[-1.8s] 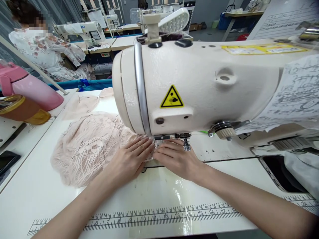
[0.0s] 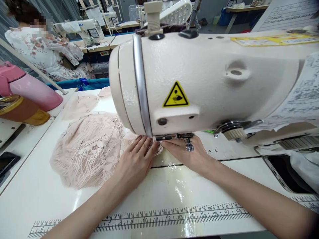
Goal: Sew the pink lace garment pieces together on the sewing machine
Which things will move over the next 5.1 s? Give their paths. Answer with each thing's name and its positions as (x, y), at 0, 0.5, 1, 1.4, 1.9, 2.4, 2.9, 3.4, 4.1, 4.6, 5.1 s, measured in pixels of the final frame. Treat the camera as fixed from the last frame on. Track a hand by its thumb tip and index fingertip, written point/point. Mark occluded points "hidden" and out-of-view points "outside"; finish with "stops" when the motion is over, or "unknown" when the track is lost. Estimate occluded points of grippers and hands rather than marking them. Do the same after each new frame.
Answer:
pink lace garment piece: (151, 145) (144, 141) (141, 139) (139, 139) (138, 139) (137, 139) (137, 139) (136, 138) (137, 138) (142, 139) (142, 139)
pink lace garment piece: (90, 153) (90, 153) (90, 153) (90, 153) (90, 153) (90, 153) (90, 153) (90, 153) (90, 153) (91, 148) (147, 196)
left hand: (153, 153)/(158, 142) (152, 157)/(159, 145) (149, 154)/(156, 142) (151, 154)/(156, 141) (153, 154)/(157, 142) (154, 153)/(156, 142) (154, 154)/(157, 142) (154, 154)/(157, 142) (151, 150)/(151, 138) (126, 150)/(121, 141) (144, 224)/(156, 218)

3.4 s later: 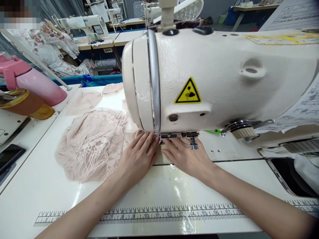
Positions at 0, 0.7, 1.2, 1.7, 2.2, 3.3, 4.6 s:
pink lace garment piece: (95, 147) (95, 147) (96, 143) (149, 192) (168, 173) (162, 156) (158, 156)
left hand: (157, 152)/(160, 140) (154, 148)/(154, 136) (129, 146)/(124, 138) (146, 219)/(158, 214) (165, 175)/(171, 168) (157, 152)/(163, 140) (157, 181)/(165, 166)
right hand: (165, 149)/(163, 137) (170, 145)/(168, 138) (170, 147)/(168, 139) (171, 149)/(167, 144) (178, 153)/(172, 157) (177, 148)/(166, 144) (178, 151)/(168, 151)

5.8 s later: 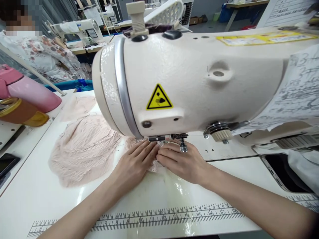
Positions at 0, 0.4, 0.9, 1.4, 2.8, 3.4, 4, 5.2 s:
pink lace garment piece: (150, 153) (146, 152) (145, 153) (145, 150) (145, 148) (143, 145) (140, 144) (137, 142)
left hand: (149, 158)/(159, 146) (145, 158)/(157, 145) (139, 157)/(154, 143) (145, 157)/(154, 140) (149, 158)/(156, 148) (147, 156)/(153, 145) (149, 156)/(153, 144) (148, 153)/(154, 142)
right hand: (165, 153)/(161, 156) (161, 157)/(156, 158) (157, 158)/(152, 156) (160, 154)/(154, 153) (170, 146)/(158, 145) (161, 151)/(158, 152) (163, 150)/(160, 147) (179, 147)/(159, 143)

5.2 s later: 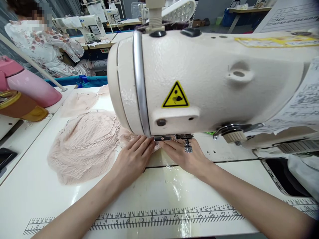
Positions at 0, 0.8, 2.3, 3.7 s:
pink lace garment piece: (140, 141) (140, 141) (145, 148) (145, 157)
left hand: (150, 152)/(156, 142) (144, 150)/(151, 142) (148, 160)/(144, 171) (142, 161)/(156, 143)
right hand: (182, 148)/(161, 143) (167, 149)/(159, 150) (159, 164)/(159, 169) (155, 170)/(154, 170)

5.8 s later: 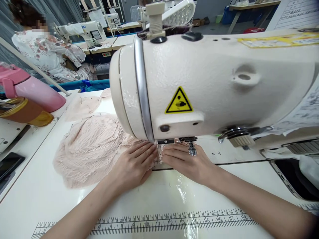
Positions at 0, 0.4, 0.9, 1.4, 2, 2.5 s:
pink lace garment piece: (151, 152) (149, 150) (148, 148) (146, 145) (143, 143) (141, 144)
left hand: (153, 163)/(162, 152) (149, 159)/(156, 150) (149, 157)/(157, 147) (153, 158)/(158, 145) (156, 157)/(158, 143) (157, 156)/(160, 144)
right hand: (176, 153)/(164, 157) (170, 155)/(161, 159) (176, 153)/(161, 153) (184, 152)/(161, 147) (170, 151)/(161, 140) (166, 155)/(159, 145)

